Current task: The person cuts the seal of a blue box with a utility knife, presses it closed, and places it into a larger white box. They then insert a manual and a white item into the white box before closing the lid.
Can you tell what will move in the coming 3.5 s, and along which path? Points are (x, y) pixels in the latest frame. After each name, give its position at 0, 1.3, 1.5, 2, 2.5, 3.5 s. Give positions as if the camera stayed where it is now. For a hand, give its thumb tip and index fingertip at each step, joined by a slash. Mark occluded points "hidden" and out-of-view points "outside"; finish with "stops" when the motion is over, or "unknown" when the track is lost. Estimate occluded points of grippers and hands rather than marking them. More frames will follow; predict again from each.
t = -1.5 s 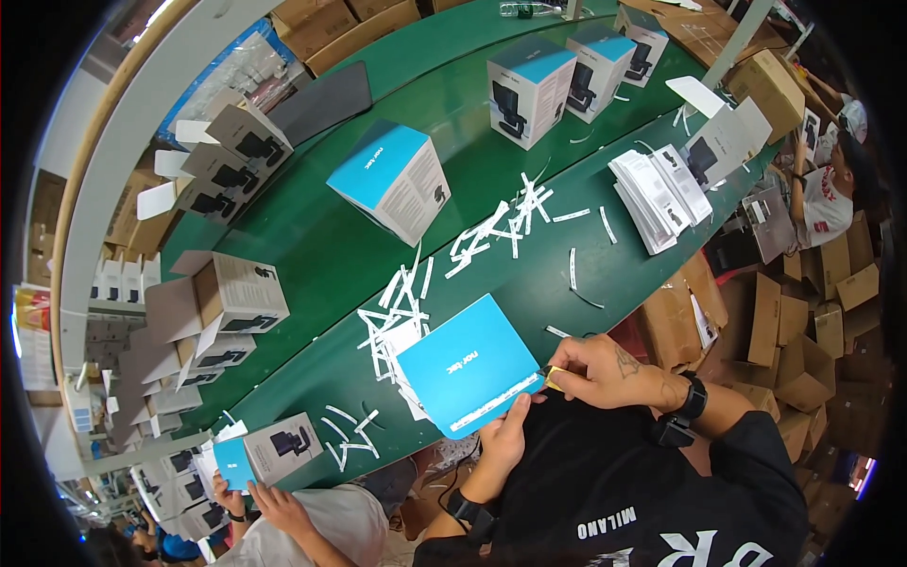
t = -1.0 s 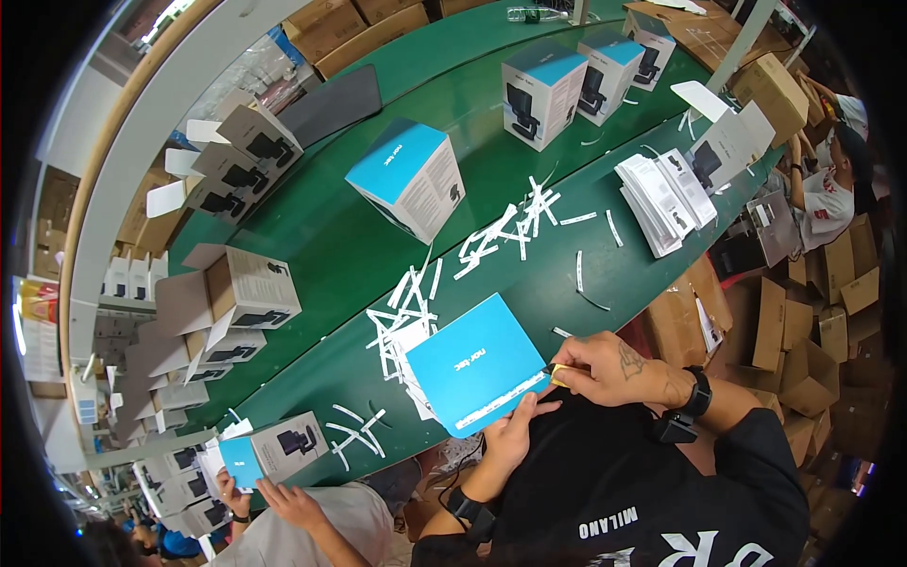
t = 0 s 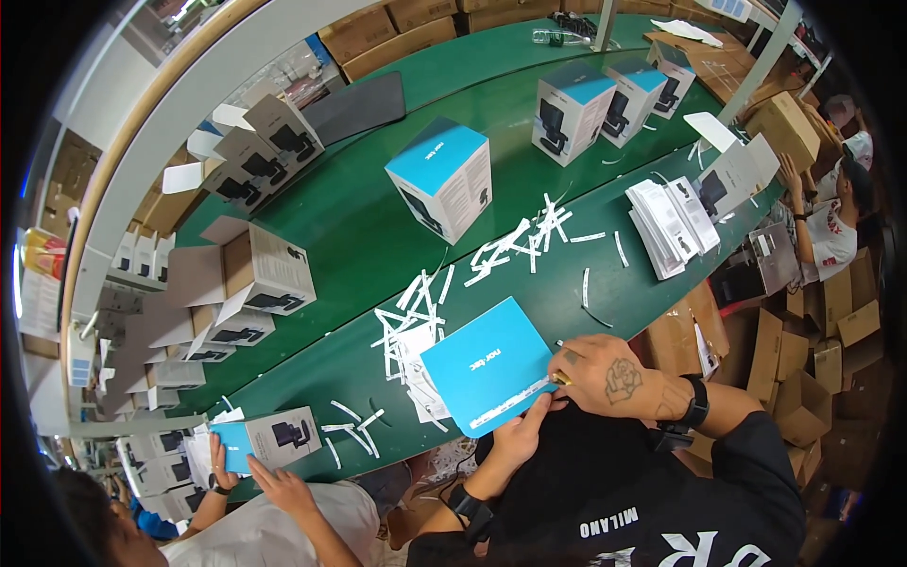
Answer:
blue-topped product box: (489, 366) (475, 378) (474, 378) (453, 374) (446, 377) (437, 376)
yellow utility knife: (561, 378) (584, 290) (571, 290) (536, 312) stops
white tape backing strip: (510, 403) (532, 298) (564, 309) (572, 321) stops
left hand: (544, 397)/(547, 376) (498, 423)/(498, 394) (458, 430)/(420, 393) (460, 424)/(434, 396) (451, 426)/(437, 409) (478, 422)/(448, 384)
right hand: (559, 381)/(561, 374) (564, 301)/(570, 298) (568, 301)/(569, 279) (504, 413)/(470, 381) (509, 398)/(468, 385) (479, 415)/(449, 384)

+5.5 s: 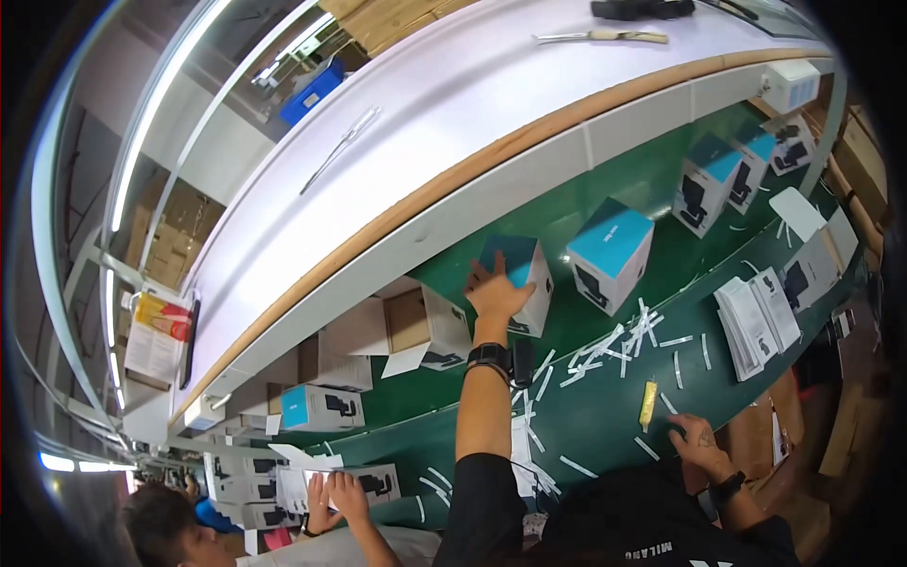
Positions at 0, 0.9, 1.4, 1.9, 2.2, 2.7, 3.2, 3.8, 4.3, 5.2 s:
blue-topped product box: (513, 286) (553, 276) stops
white product box with blue lid: (425, 326) (501, 383) (604, 420) (583, 426) (580, 426) (580, 426) (580, 426) (580, 426) (580, 435) (580, 418)
white folded manual: hidden hidden (783, 316) (718, 362) (537, 511) (494, 488) (541, 475) (543, 469) (564, 468) hidden
white folded manual: hidden hidden hidden (723, 367) (634, 472) (771, 323) (781, 315) (758, 324) stops
left hand: (542, 285)/(510, 252) (461, 406)/(454, 408) (582, 479)/(588, 474) (599, 488)/(593, 472) (536, 510)/(527, 484) (499, 488)/(481, 463) (555, 477)/(545, 449) (558, 476)/(549, 445) (544, 484)/(519, 456) (529, 453)/(528, 437)
right hand: (678, 439)/(678, 423) (753, 349)/(757, 335) (771, 336)/(775, 331) (738, 393)/(744, 385) (640, 485)/(647, 472) (775, 337)/(780, 323) (795, 313)/(798, 296) (676, 379)/(675, 357) (614, 427)/(620, 375) (558, 465)/(547, 437)

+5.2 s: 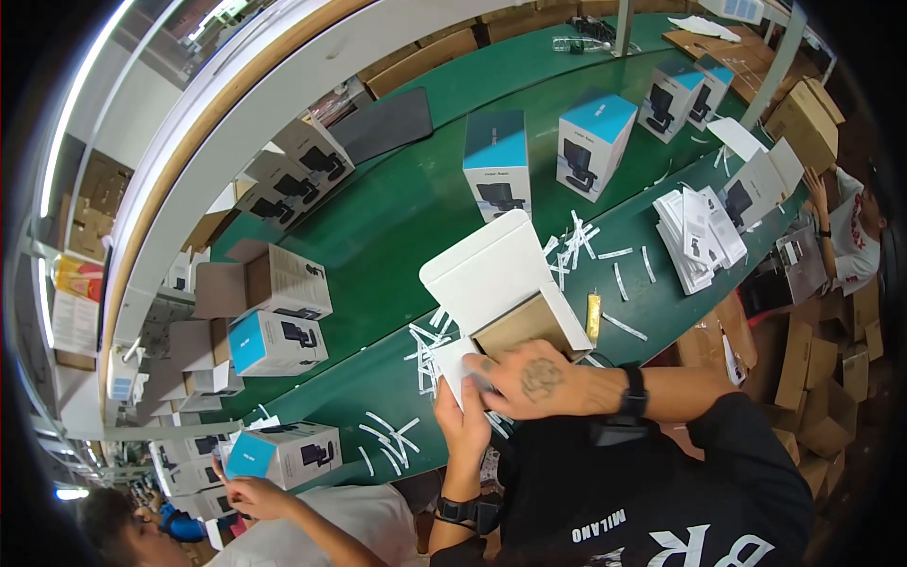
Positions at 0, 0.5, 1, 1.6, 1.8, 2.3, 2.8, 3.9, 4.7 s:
white product box with blue lid: (517, 336) (513, 346) (515, 334) (522, 335) (526, 340) hidden hidden hidden (490, 352)
yellow utility knife: (592, 315) (592, 315) (589, 318) (604, 296) (616, 295) (599, 313) (593, 321) (570, 343) (534, 350)
left hand: (466, 380)/(463, 362) (472, 397)/(444, 371) (560, 374)/(534, 322) (562, 378)/(546, 330) (559, 387)/(547, 340) unknown
right hand: (502, 389)/(483, 359) (508, 382)/(494, 350) (586, 318)/(585, 305) (600, 307)/(611, 303) (615, 302)/(622, 296) (589, 324)/(585, 300) (585, 332)/(579, 312) (550, 352)/(540, 338) (524, 375)/(521, 348)

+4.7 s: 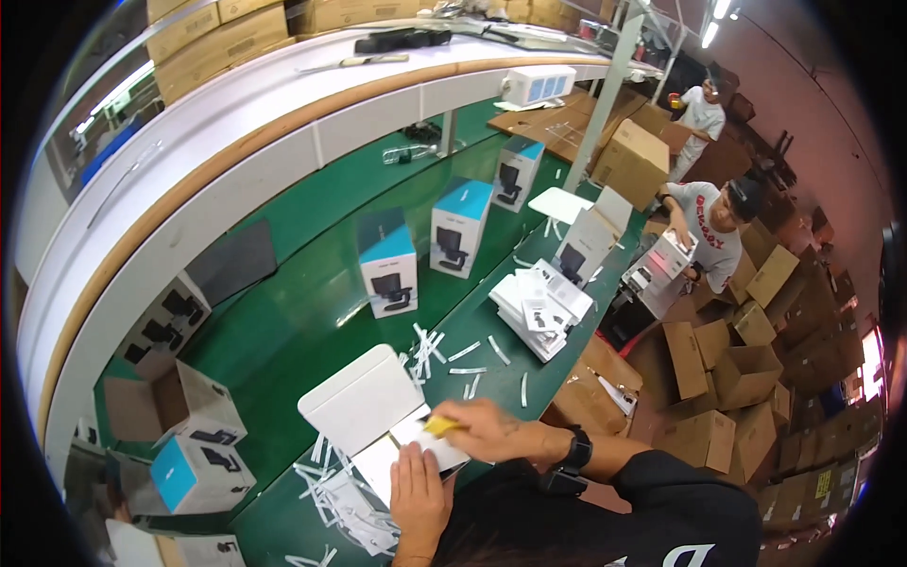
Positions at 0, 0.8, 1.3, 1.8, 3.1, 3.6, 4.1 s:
white product box with blue lid: (401, 447) (406, 446) (400, 450) (389, 460) (381, 473) (376, 478) (373, 482)
yellow utility knife: (442, 424) (384, 445) (371, 458) (367, 463) (347, 480) (326, 490) (318, 501)
left hand: (453, 471)/(431, 452) (450, 476)/(439, 463) (444, 482)/(436, 470) (435, 487)/(428, 479) (424, 503)/(417, 496) (421, 512)/(410, 497) (418, 518)/(408, 503)
right hand: (445, 437)/(433, 417) (395, 450)/(381, 439) (385, 465)/(372, 457) (379, 468)/(368, 457) (365, 487)/(350, 478) (337, 495)/(333, 484) (338, 505)/(336, 491)

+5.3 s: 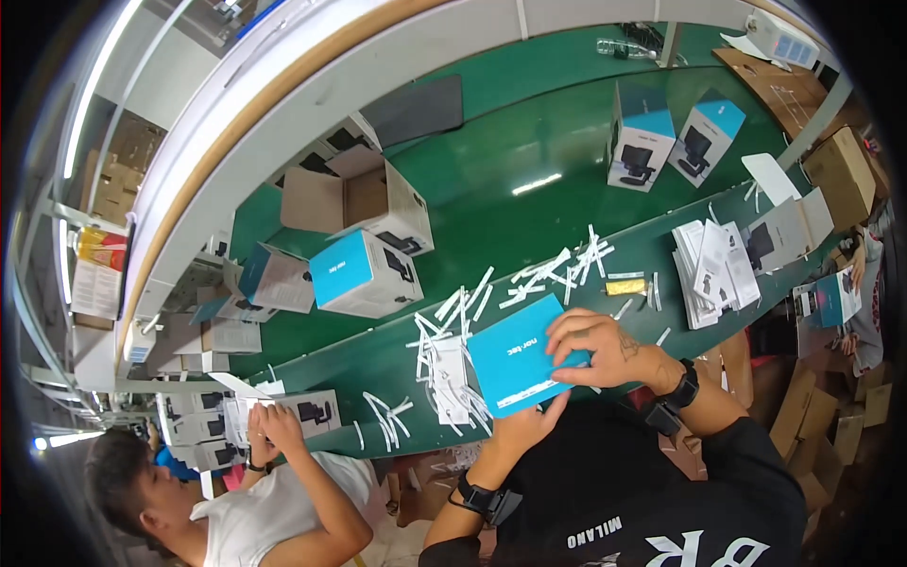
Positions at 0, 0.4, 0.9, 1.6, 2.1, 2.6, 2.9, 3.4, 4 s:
yellow utility knife: (625, 286) (625, 286) (596, 322) (610, 369) (607, 369) (616, 377) (616, 374) (603, 364) (613, 372)
white tape backing strip: (527, 393) (539, 390) (540, 389) (540, 391) (539, 391) (540, 387) (543, 383) (545, 383) (549, 387)
left hand: (557, 392)/(549, 376) (537, 399)/(539, 381) (536, 397)/(534, 377) (532, 398)/(523, 375) (534, 396)/(525, 371) (535, 394)/(527, 370) (535, 390)/(528, 367) (541, 390)/(532, 366) (547, 391)/(535, 369)
right hand: (555, 372)/(555, 361) (585, 326)/(584, 313) (599, 333)/(600, 319) (609, 384)/(593, 372) (612, 380)/(598, 361) (601, 385)/(583, 379) (600, 385)/(584, 382) (612, 383)/(593, 348) (603, 377)/(593, 359)

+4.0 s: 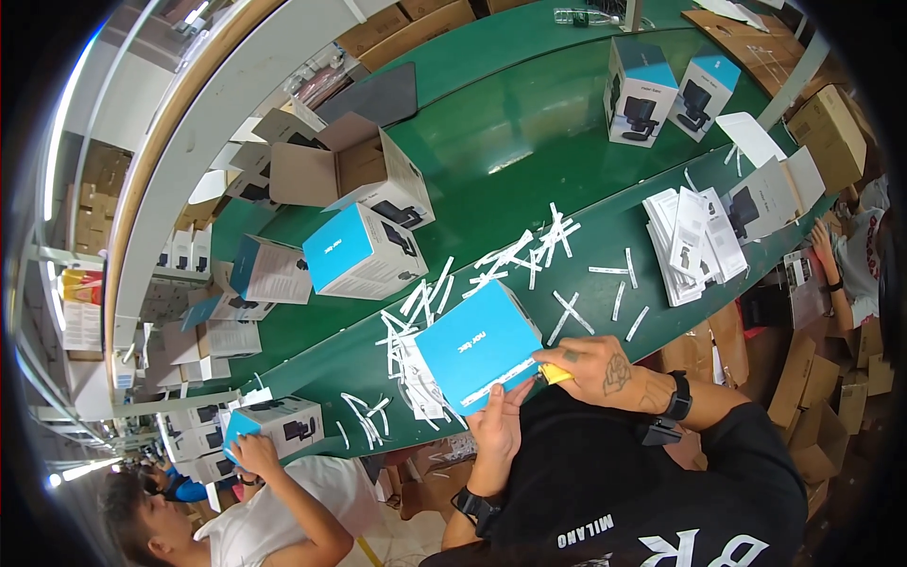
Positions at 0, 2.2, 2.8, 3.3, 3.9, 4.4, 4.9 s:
white product box with blue lid: (480, 347) (495, 341) stops
yellow utility knife: (556, 373) (636, 291) stops
left hand: (496, 386)/(485, 361) (495, 401)/(479, 372) (488, 404)/(480, 375) (499, 406)/(484, 383) (503, 409)/(490, 382) (526, 392)/(494, 359) (516, 386)/(494, 357)
right hand: (554, 373)/(540, 355) (548, 375)/(522, 354) (543, 368)/(515, 341) (555, 381)/(519, 355) (550, 368)/(519, 348) (532, 391)/(503, 355) (527, 385)/(500, 356)

